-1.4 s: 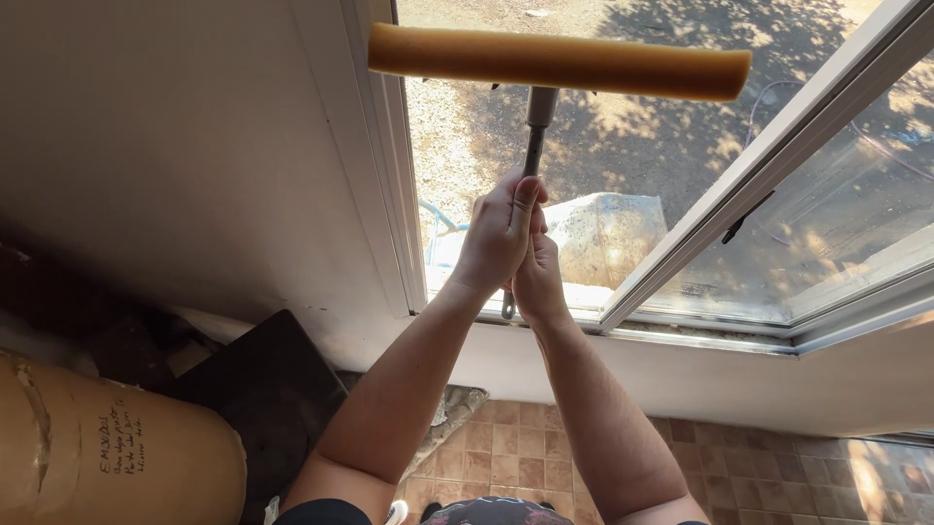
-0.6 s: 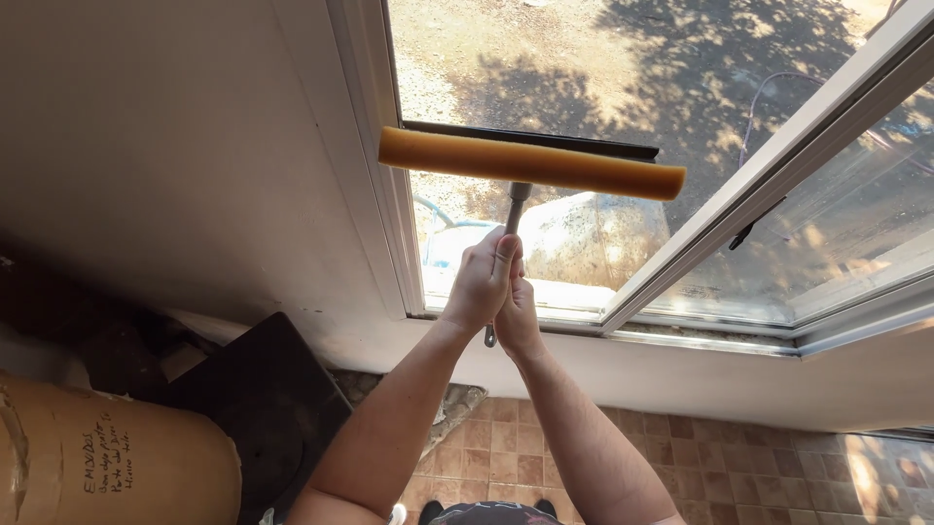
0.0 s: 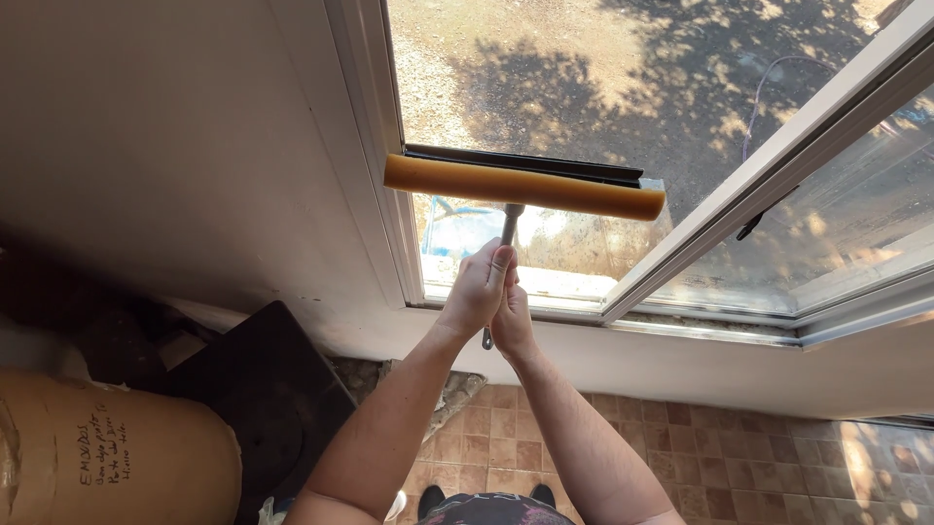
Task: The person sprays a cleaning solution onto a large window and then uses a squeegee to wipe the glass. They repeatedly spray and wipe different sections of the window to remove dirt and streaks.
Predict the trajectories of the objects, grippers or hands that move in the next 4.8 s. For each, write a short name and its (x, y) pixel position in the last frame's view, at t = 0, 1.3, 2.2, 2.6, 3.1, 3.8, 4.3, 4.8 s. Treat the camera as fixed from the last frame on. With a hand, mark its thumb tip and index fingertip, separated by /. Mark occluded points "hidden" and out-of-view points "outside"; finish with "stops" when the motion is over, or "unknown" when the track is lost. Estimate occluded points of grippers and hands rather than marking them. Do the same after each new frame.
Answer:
yellow sponge squeegee with grey handle: (515, 207) (502, 237) (495, 270) (493, 281) (493, 292) (490, 308) (484, 313) (485, 320)
left hand: (507, 245)/(517, 271) (504, 224)/(504, 270) (498, 256)/(493, 297) (494, 268)/(493, 309) (491, 279)/(495, 316) (487, 297)/(495, 327) (484, 300)/(489, 330) (486, 306)/(484, 338)
right hand: (502, 269)/(471, 281) (488, 319)/(471, 352) (485, 344)/(470, 377) (486, 353)/(471, 385) (486, 363)/(471, 393) (482, 381)/(470, 412) (476, 383)/(463, 414) (479, 390)/(466, 422)

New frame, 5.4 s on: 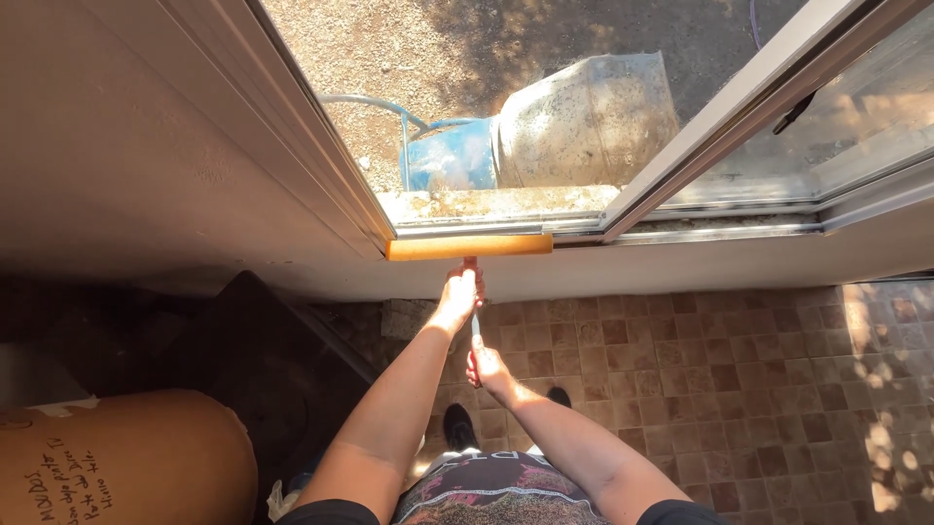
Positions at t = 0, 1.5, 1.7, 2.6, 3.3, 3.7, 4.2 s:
yellow sponge squeegee with grey handle: (470, 261) (566, 175) (597, 99) outside (610, 47) (603, 78) (593, 102)
left hand: (471, 250)/(476, 283) (579, 188)/(605, 207) (624, 124)/(652, 140) (670, 13)/(674, 63) (644, 61)/(635, 131) (633, 90)/(628, 148) (617, 111)/(616, 159)
right hand: (476, 334)/(470, 370) (561, 272)/(530, 296) (581, 240)/(548, 273) (589, 210)/(559, 242) (572, 214)/(543, 251) (575, 218)/(546, 253) (567, 230)/(539, 264)

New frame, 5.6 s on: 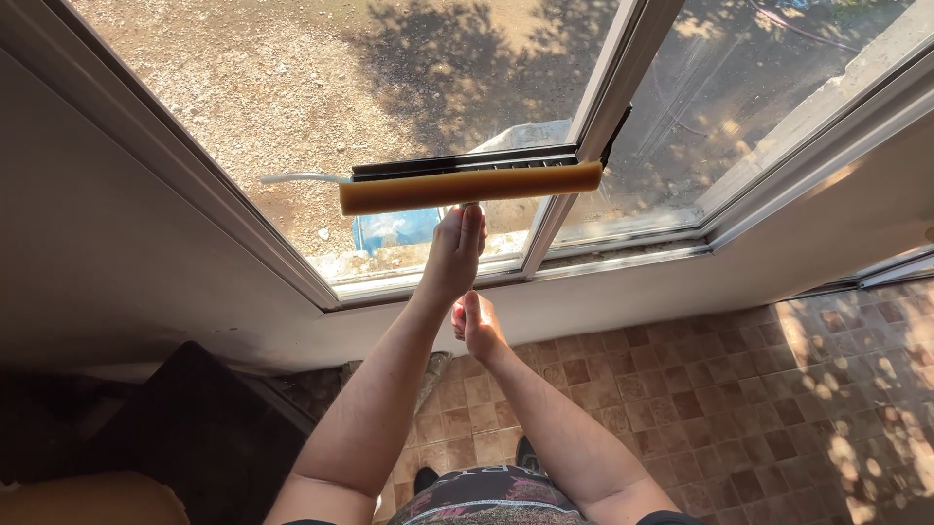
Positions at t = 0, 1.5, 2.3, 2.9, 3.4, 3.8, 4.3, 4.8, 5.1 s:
yellow sponge squeegee with grey handle: (471, 204) (471, 247) (470, 259) (470, 268) (473, 279) (471, 286) (471, 293) stops
left hand: (473, 205)/(482, 241) (470, 244)/(480, 276) (471, 256)/(479, 287) (471, 264)/(479, 293) (471, 275)/(479, 302) (473, 282)/(481, 308) (472, 287)/(479, 313) (473, 291)/(480, 316) (473, 297)/(480, 320)
right hand: (473, 289)/(460, 321) (472, 313)/(464, 345) (476, 324)/(466, 355) (479, 335)/(467, 363) (479, 345)/(469, 375) (480, 352)/(472, 381) (479, 361)/(473, 389) (481, 365)/(474, 395) (480, 371)/(473, 401)

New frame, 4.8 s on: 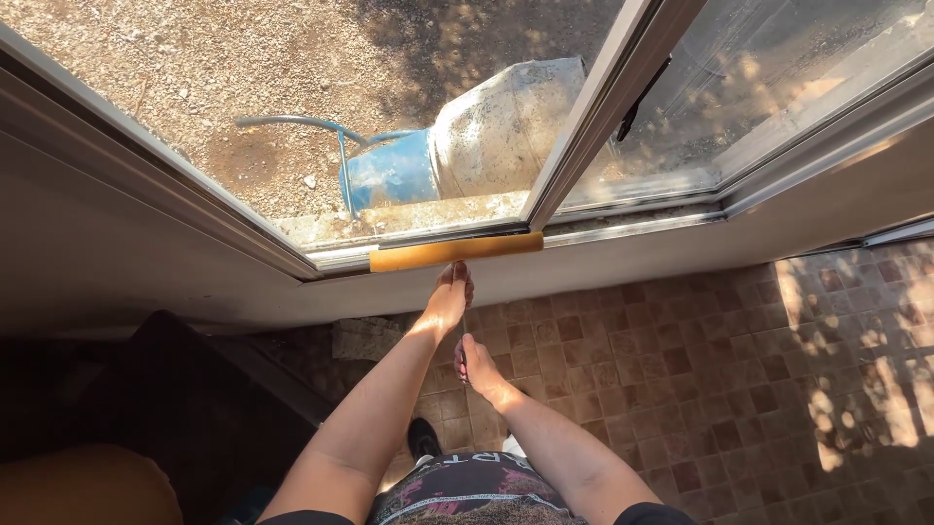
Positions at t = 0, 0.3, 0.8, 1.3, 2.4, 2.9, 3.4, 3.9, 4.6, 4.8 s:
yellow sponge squeegee with grey handle: (457, 262) (456, 266) (457, 270) (454, 270) (463, 283) (270, 238) (181, 177) (159, 148) (189, 137) (223, 135)
left hand: (458, 260)/(466, 286) (458, 266)/(466, 291) (460, 270)/(467, 296) (459, 275)/(465, 295) (505, 374)/(493, 373) (402, 268)/(392, 250) (386, 196)/(313, 181) (380, 175)/(296, 168) (412, 169)/(321, 170) (440, 172)/(351, 170)
right hand: (468, 332)/(460, 362) (467, 338)/(459, 368) (467, 344)/(457, 374) (466, 346)/(456, 375) (531, 355)/(540, 365) (471, 264)/(504, 261) (434, 201)/(492, 207) (423, 176)/(480, 188) (446, 186)/(512, 201) (473, 186)/(538, 204)

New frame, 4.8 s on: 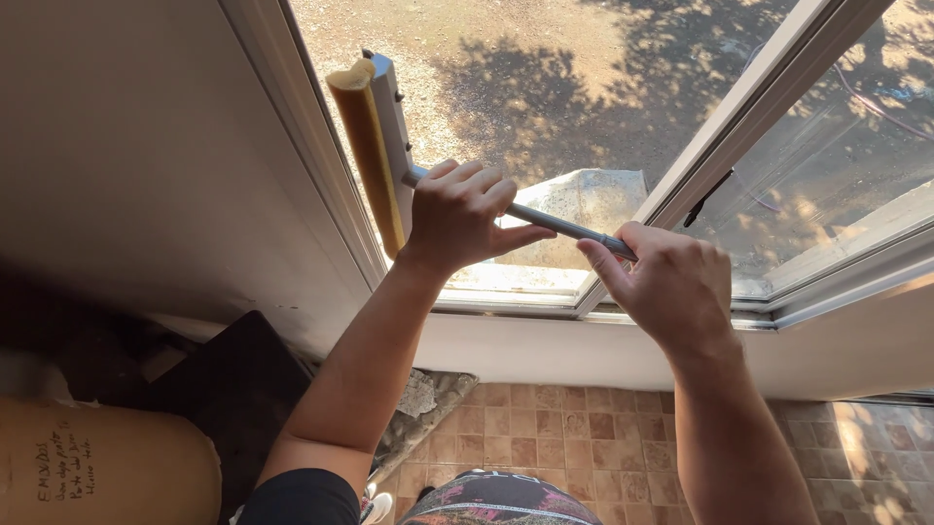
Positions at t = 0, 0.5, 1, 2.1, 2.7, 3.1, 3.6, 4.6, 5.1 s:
yellow sponge squeegee with grey handle: (414, 176) (465, 187) (520, 195) (618, 199) (660, 207) (658, 201) (554, 298) (381, 229) (383, 227)
left hand: (558, 227)/(494, 214) (608, 244)/(543, 225) (657, 266)/(595, 237) (746, 298)/(689, 259) (778, 320)/(735, 271) (775, 321)/(720, 272) (662, 380)/(612, 348) (496, 273)/(445, 266) (500, 277)/(447, 265)
right hand: (581, 242)/(627, 265) (636, 260)/(681, 291) (688, 285)/(732, 319) (776, 322)/(816, 369) (817, 339)/(849, 383) (811, 344)/(839, 390) (692, 402)/(711, 428) (525, 294)/(544, 306) (519, 297)/(545, 309)

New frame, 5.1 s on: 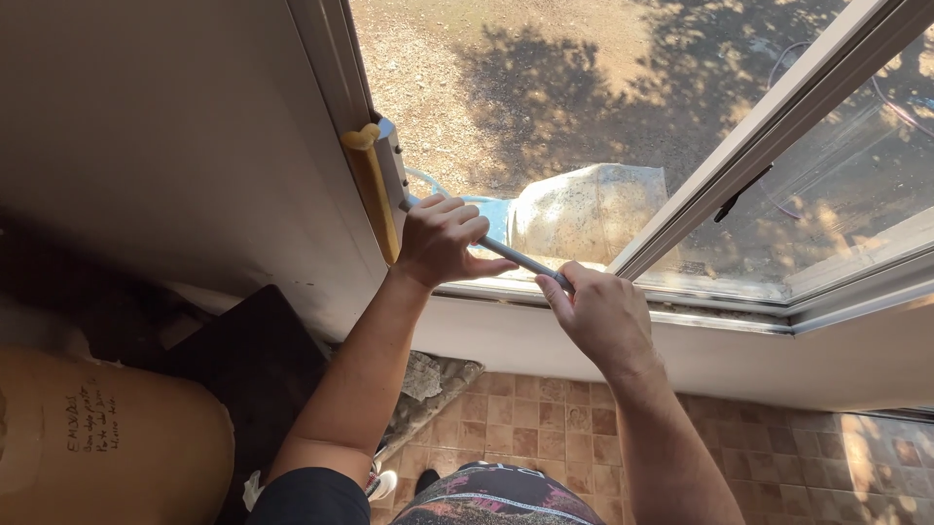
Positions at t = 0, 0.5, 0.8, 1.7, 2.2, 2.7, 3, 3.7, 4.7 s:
yellow sponge squeegee with grey handle: (409, 203) (421, 206) (446, 209) (514, 219) (560, 233) (596, 235) (617, 240) (650, 238) (454, 292)
left hand: (523, 259)/(471, 244) (532, 263)/(481, 248) (556, 271)/(504, 253) (617, 297)/(572, 269) (666, 312)/(622, 282) (699, 330)/(649, 289) (718, 337)/(671, 296) (740, 346)/(694, 299) (532, 343)/(500, 327)
right hand: (540, 280)/(565, 294) (549, 287)/(574, 300) (574, 293)/(599, 314) (638, 317)/(658, 342) (686, 332)/(701, 365) (717, 351)/(736, 385) (736, 362)/(754, 394) (760, 372)/(783, 415) (561, 362)/(558, 368)

